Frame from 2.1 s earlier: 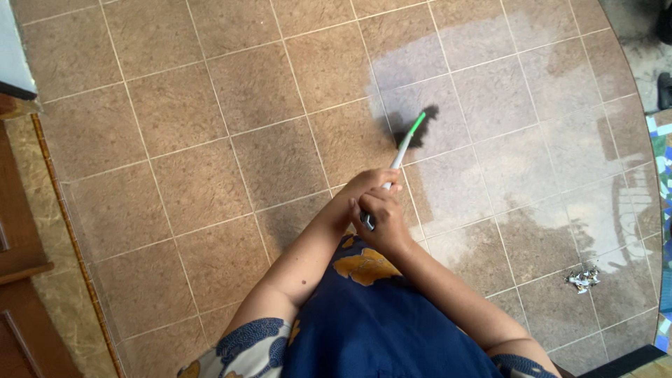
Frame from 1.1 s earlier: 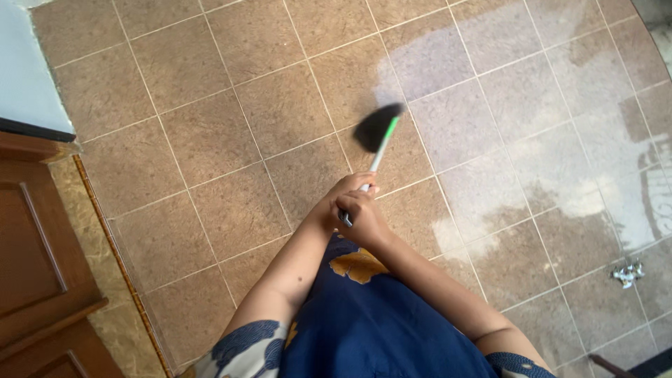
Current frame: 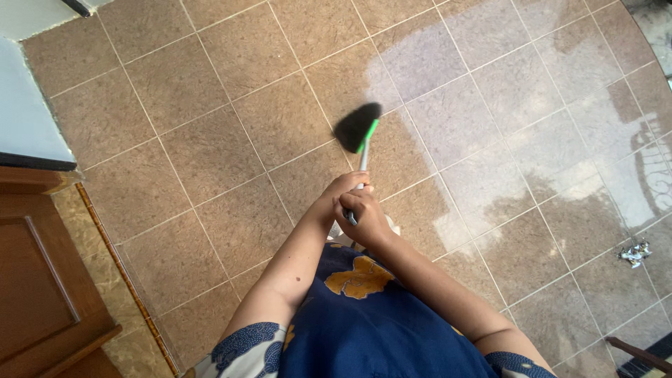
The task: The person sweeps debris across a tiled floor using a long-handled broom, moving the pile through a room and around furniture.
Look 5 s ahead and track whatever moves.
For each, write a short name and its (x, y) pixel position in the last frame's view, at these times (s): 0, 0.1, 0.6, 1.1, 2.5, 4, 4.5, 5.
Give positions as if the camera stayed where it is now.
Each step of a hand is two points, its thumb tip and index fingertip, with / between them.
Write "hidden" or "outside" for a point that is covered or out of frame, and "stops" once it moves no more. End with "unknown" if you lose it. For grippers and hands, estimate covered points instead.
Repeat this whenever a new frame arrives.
long-handled broom with green head and black bristles: (364, 155) (378, 148) (309, 57) (381, 65) (455, 2) outside outside outside
left hand: (364, 180)/(364, 187) (376, 185)/(368, 189) (332, 112)/(329, 109) (386, 98)/(386, 99) (432, 54)/(430, 53) (343, 0)/(342, 3) (351, 3)/(351, 7) outside
right hand: (335, 203)/(344, 212) (335, 199)/(345, 210) (313, 156)/(325, 162) (377, 101)/(389, 110) (393, 19)/(401, 33) outside outside outside

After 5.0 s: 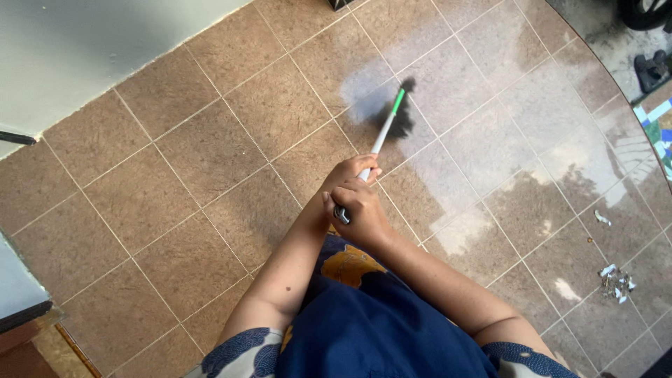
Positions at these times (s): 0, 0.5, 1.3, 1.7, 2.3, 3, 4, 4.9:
long-handled broom with green head and black bristles: (384, 132) (284, 88) (313, 32) (300, 57) (360, 45) (379, 66) (447, 57) outside
left hand: (378, 173)/(373, 166) (306, 121)/(310, 120) (315, 87)/(321, 90) (308, 96)/(314, 95) (351, 93)/(354, 96) (373, 109)/(371, 114) (434, 93)/(434, 96) (446, 3)/(442, 2)
right hand: (328, 197)/(339, 208) (288, 157)/(301, 166) (258, 97)/(268, 109) (269, 101)/(279, 113) (288, 90)/(297, 105) (339, 93)/(347, 107) (423, 77)/(429, 90) outside

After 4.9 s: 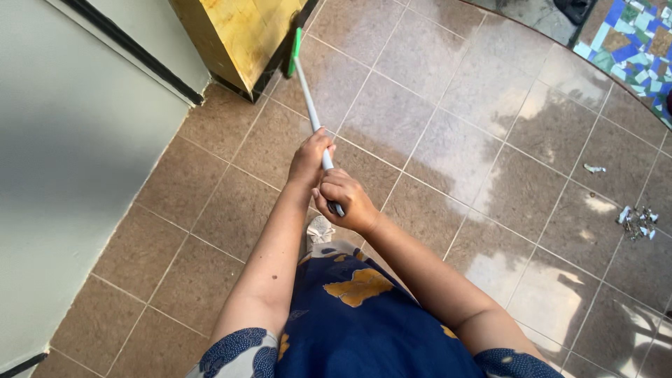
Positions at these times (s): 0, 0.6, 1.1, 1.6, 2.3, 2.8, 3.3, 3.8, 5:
long-handled broom with green head and black bristles: (310, 105) (363, 103) (348, 40) (339, 85) (357, 46) (329, 59) (407, 87) (341, 111) (376, 221)
left hand: (333, 145)/(329, 145) (367, 135)/(369, 144) (346, 90)/(353, 89) (350, 117)/(350, 123) (358, 90)/(365, 95) (336, 96)/(342, 102) (391, 128)/(391, 128) (361, 148)/(357, 142) (393, 227)/(387, 225)
right hand: (316, 188)/(329, 197) (330, 145)/(339, 157) (302, 114)/(312, 127) (324, 125)/(329, 135) (317, 116)/(326, 131) (311, 105)/(319, 111) (344, 97)/(351, 111) (340, 157)/(350, 170) (380, 253)/(387, 265)

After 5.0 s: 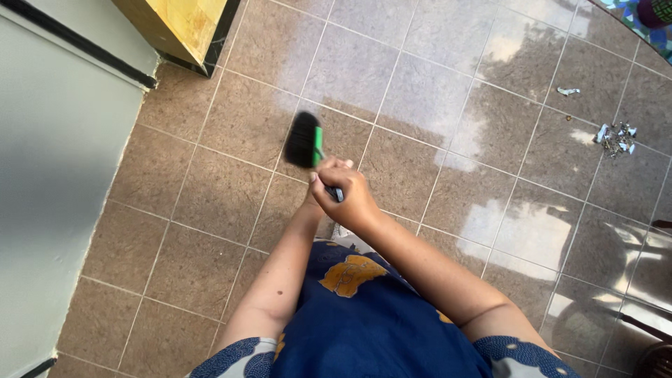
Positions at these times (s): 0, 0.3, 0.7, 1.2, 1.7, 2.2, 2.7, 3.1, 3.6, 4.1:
long-handled broom with green head and black bristles: (320, 156) (365, 157) (248, 124) (255, 158) (229, 110) (245, 81) outside outside outside outside
left hand: (348, 166)/(341, 165) (359, 185)/(357, 173) (277, 158)/(261, 154) (281, 182)/(278, 182) (259, 152)/(249, 151) (272, 108)/(273, 110) (308, 40)/(298, 34) (276, 18)/(276, 26) outside outside
right hand: (315, 179)/(325, 191) (294, 190)/(306, 200) (187, 229)/(208, 226) (204, 219)/(213, 226) (162, 197)/(183, 205) (214, 118)/(229, 130) (224, 46)/(241, 56) (232, 7)/(247, 22) outside outside

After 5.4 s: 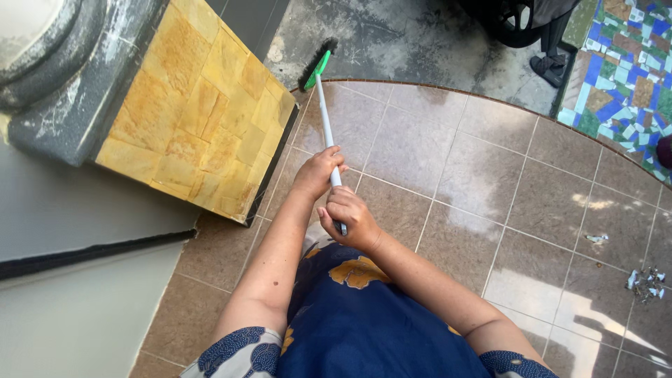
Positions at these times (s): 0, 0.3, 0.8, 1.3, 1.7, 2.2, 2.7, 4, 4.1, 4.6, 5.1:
long-handled broom with green head and black bristles: (326, 122) (311, 107) (373, 101) (338, 78) (408, 130) (372, 154) (433, 234) (340, 276) (316, 274) (322, 290) (397, 323)
left hand: (345, 167)/(341, 161) (329, 153)/(326, 148) (365, 140)/(371, 139) (347, 128)/(340, 127) (394, 173)/(393, 168) (374, 194)/(364, 192) (425, 262)/(421, 258) (349, 299)/(341, 293) (333, 295)/(328, 289) (346, 304)/(340, 303) (400, 332)/(396, 329)
right hand: (321, 207)/(332, 215) (301, 170)/(311, 179) (314, 137)/(323, 149) (307, 132)/(314, 141) (352, 157)/(359, 170) (347, 224)/(355, 234) (413, 293)/(419, 307) (284, 358)/(295, 374) (271, 366)/outside (304, 358)/(312, 370) outside

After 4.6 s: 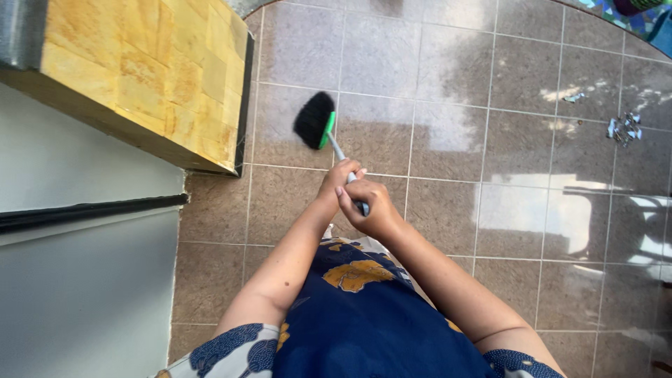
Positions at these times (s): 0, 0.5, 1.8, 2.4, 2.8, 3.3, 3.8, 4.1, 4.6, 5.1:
long-handled broom with green head and black bristles: (336, 147) (421, 138) (431, 219) (459, 268) (395, 278) (474, 250) (519, 206) (485, 195) (571, 174) (489, 133)
left hand: (363, 172)/(356, 174) (423, 168)/(418, 167) (431, 231)/(423, 233) (450, 274)/(439, 271) (402, 281)/(395, 286) (465, 252)/(456, 254) (505, 227)/(498, 228) (474, 209)/(472, 209) (532, 185)/(535, 189) (476, 159)/(464, 158)
right hand: (339, 192)/(349, 203) (411, 221)/(423, 232) (452, 311)/(465, 319) (418, 337)/(428, 342) outside (466, 307)/(469, 314) (521, 307)/(522, 309) (518, 260)/(528, 267) (579, 250)/(593, 259) (527, 213)/(531, 212)

